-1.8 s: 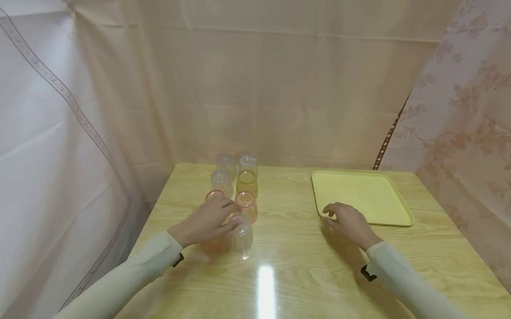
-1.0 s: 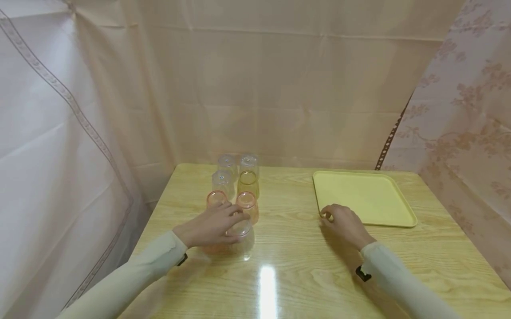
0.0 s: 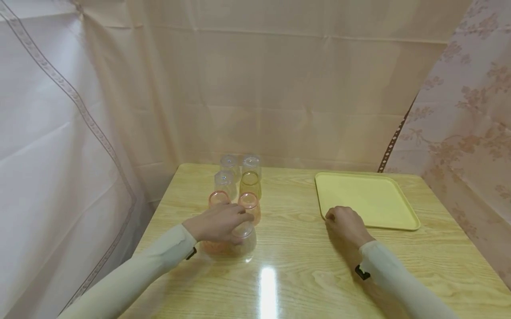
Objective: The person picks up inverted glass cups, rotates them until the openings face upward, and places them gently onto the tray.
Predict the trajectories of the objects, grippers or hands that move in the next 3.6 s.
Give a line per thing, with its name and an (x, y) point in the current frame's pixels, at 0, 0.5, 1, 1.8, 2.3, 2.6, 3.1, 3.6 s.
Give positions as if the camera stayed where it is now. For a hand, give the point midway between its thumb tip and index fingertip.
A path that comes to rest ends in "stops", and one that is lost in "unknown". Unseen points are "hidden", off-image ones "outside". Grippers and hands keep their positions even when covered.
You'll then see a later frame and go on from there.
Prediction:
clear glass cup: (244, 237) (255, 233) (267, 219) (274, 216) (278, 216) (281, 218) (286, 216) (289, 211)
left hand: (249, 231) (258, 226) (262, 213) (267, 213) (271, 215) (273, 217) (277, 217) (279, 212)
right hand: (328, 221) (328, 220) (328, 221) (316, 223) (310, 227) (306, 229) (304, 227) (307, 218)

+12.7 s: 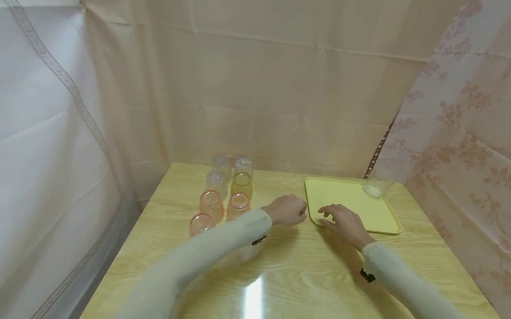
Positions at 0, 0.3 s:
right hand: (320, 217) (312, 223)

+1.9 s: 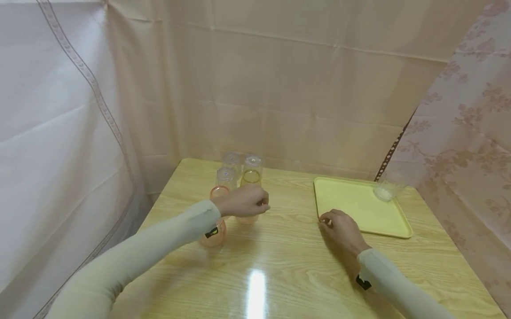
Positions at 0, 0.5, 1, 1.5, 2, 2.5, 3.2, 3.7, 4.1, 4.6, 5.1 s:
pink glass cup: (213, 235) (213, 235) (213, 235) (213, 235) (213, 235) (213, 227) (213, 227) (214, 229) (217, 231) (234, 229) (249, 222)
left hand: (268, 209) (251, 207) (237, 205) (226, 207) (220, 219) (217, 223) (217, 224) (216, 225) (220, 225) (229, 224) (244, 223)

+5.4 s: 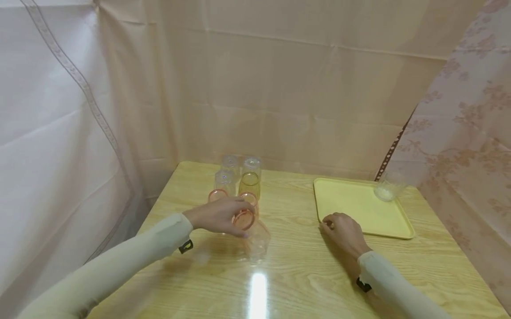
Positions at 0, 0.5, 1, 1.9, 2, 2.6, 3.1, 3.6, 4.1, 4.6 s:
pink glass cup: (252, 231) (264, 227) (270, 227) (288, 222) (289, 222) (293, 219) (295, 217) (296, 215) (302, 213) (320, 205)
left hand: (252, 226) (264, 221) (270, 220) (287, 216) (288, 216) (287, 216) (288, 218) (287, 215) (291, 215) (297, 222)
right hand: (322, 225) (319, 224) (318, 224) (316, 222) (315, 222) (311, 220) (311, 220) (311, 216) (318, 214) (335, 207)

